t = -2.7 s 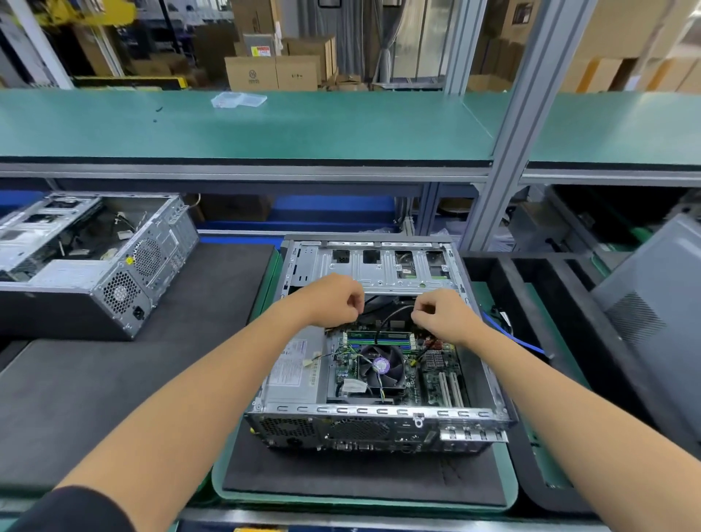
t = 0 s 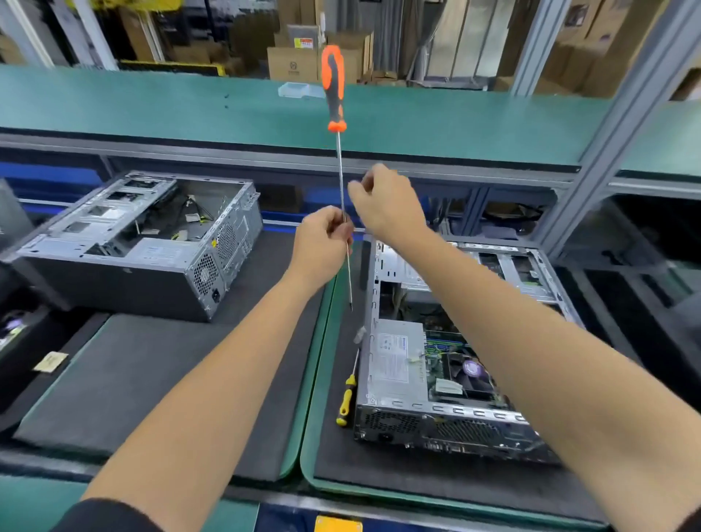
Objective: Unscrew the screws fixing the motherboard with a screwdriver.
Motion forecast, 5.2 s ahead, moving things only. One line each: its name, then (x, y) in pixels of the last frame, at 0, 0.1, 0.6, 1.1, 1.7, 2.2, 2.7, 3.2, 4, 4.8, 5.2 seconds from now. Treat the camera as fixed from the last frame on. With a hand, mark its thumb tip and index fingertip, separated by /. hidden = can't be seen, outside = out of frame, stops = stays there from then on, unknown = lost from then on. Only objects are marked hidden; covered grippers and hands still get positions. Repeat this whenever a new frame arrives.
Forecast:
long screwdriver with orange and black handle: (338, 143) (385, 116) (494, 142) (478, 165) (446, 196) (445, 222) (450, 222) stops
left hand: (342, 227)/(347, 236) (373, 209)/(379, 217) (462, 221)/(472, 230) (455, 229)/(463, 234) (435, 251)/(442, 254) (440, 285)/(426, 290) (406, 319)/(420, 325) (401, 326)/(411, 336) (397, 327)/(402, 317) (393, 324)/(395, 315) (391, 325)/(394, 316)
right hand: (355, 180)/(363, 190) (389, 133)/(393, 148) (503, 93)/(509, 114) (490, 122)/(494, 122) (450, 165)/(456, 164) (441, 209)/(454, 206) (441, 211)/(452, 206) (441, 211)/(451, 206) (445, 215)/(454, 210) (447, 212)/(457, 209) (444, 212)/(451, 207)

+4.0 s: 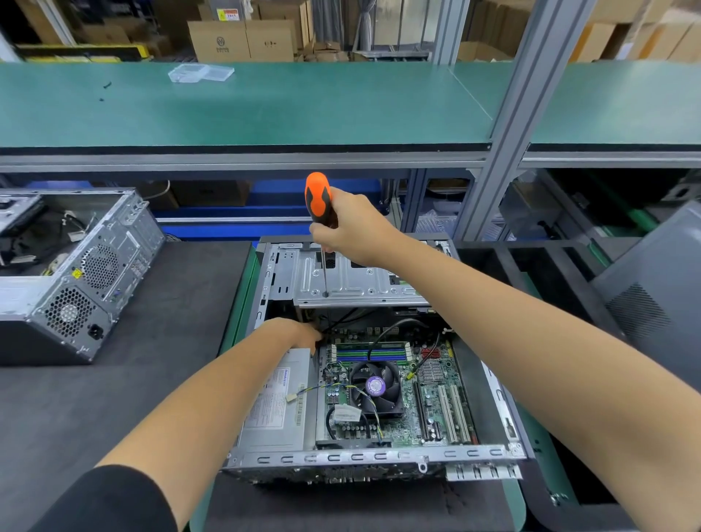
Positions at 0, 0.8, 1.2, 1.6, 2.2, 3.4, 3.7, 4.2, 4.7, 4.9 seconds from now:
left hand: (304, 345)/(315, 329) (300, 341)/(308, 328) (299, 343)/(307, 328) (306, 347)/(313, 335) (335, 266)/(334, 241) (325, 332)/(329, 335) (317, 347)/(314, 347) (314, 352)/(316, 331) (323, 352)/(308, 353) (331, 337)/(328, 339)
right hand: (312, 226)/(321, 219) (315, 221)/(326, 218) (312, 222)/(319, 215) (314, 228)/(326, 220) (317, 237)/(326, 219) (319, 212)/(321, 215) stops

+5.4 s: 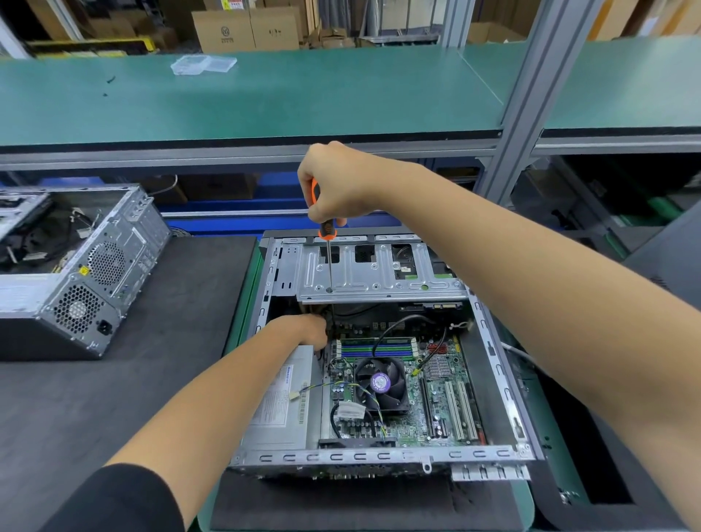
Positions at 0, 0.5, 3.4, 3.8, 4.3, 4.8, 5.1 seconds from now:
left hand: (308, 339)/(312, 341) (327, 342)/(324, 341) (335, 338)/(313, 336) (338, 333)/(318, 329) (340, 333)/(325, 319) (336, 326)/(329, 335) (315, 336)/(316, 343)
right hand: (318, 207)/(321, 207) (324, 205)/(327, 206) (322, 205)/(326, 206) (315, 205)/(321, 205) (316, 205)/(320, 205) (318, 207)/(322, 207) (304, 210)/(310, 209)

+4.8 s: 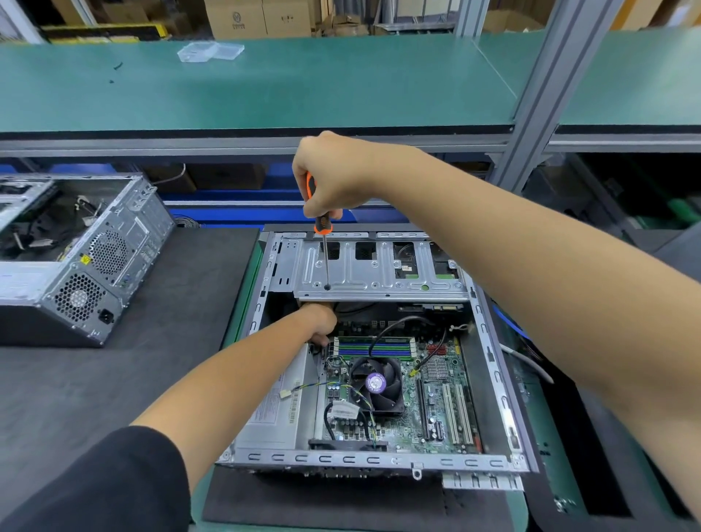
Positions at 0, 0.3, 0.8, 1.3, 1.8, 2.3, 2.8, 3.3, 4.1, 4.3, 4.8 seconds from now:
left hand: (334, 323)/(327, 332) (312, 333)/(313, 340) (306, 241)/(308, 224) (318, 234)/(328, 227) (318, 256)/(306, 262) (319, 273)/(332, 277) (318, 271)/(330, 279) (318, 270)/(330, 280) (321, 273)/(332, 285) (324, 273)/(334, 284) (331, 274)/(334, 272)
right hand: (315, 204)/(319, 203) (299, 207)/(306, 206) (306, 212)/(299, 216) (272, 186)/(298, 187) (311, 212)/(312, 216) (305, 209)/(311, 199) (297, 203)/(305, 186) (301, 204)/(307, 186) (285, 204)/(325, 194) (297, 204)/(328, 202) (320, 211)/(315, 219)

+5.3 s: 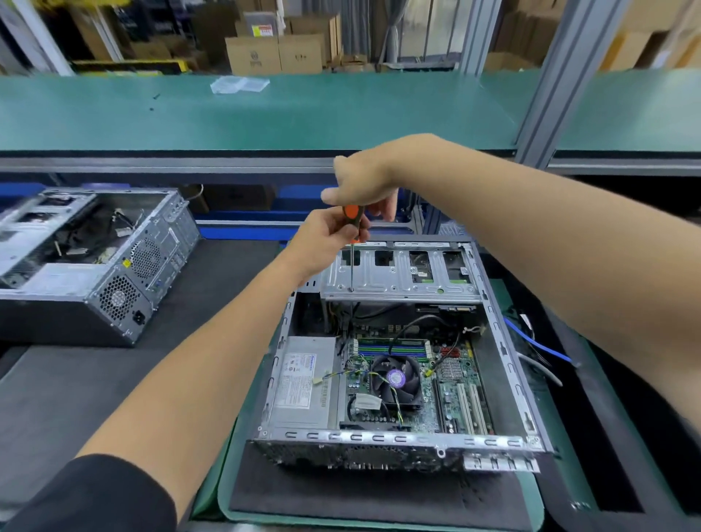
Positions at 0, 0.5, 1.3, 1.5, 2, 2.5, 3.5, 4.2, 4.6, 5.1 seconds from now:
left hand: (347, 228)/(363, 228) (354, 228)/(353, 228) (349, 225)/(364, 228) (352, 224)/(363, 224) (368, 229)/(362, 228) (349, 233)/(354, 244) (351, 220)/(374, 218) (369, 229)/(375, 219) (366, 233)/(359, 230) (353, 236)/(366, 227)
right hand: (323, 193)/(354, 198) (340, 205)/(347, 213) (321, 194)/(350, 204) (336, 206)/(358, 215) (362, 210)/(353, 211) (308, 184)/(343, 202) (364, 213)/(359, 218) (362, 204)/(349, 207) (324, 183)/(361, 191) (361, 208)/(336, 208)

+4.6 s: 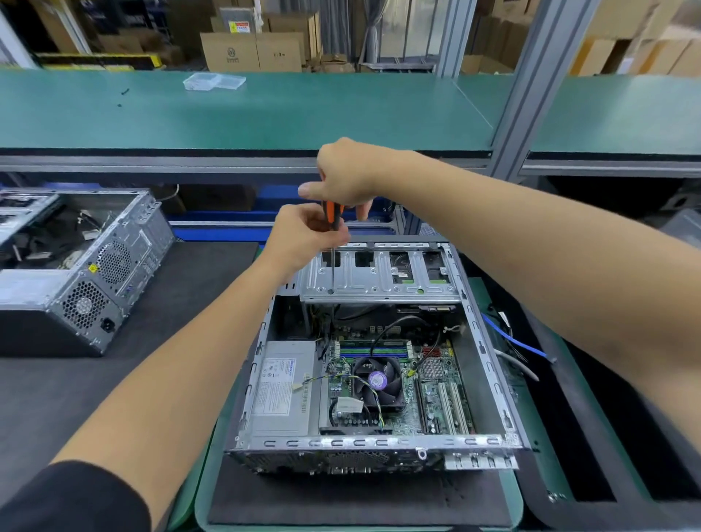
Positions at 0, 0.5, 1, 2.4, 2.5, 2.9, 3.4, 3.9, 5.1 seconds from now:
left hand: (346, 235)/(338, 231) (333, 237)/(345, 228) (346, 235)/(349, 219) (348, 232)/(347, 221) (340, 229)/(350, 219) (337, 233)/(343, 216) (340, 237)/(344, 229) (331, 241)/(338, 230) (347, 240)/(330, 226)
right hand: (301, 184)/(339, 192) (339, 209)/(314, 209) (333, 212)/(317, 209) (318, 210)/(326, 209) (330, 208)/(323, 213) (316, 192)/(342, 204) (296, 189)/(326, 194) (316, 214)/(309, 200) (292, 208)/(313, 192)

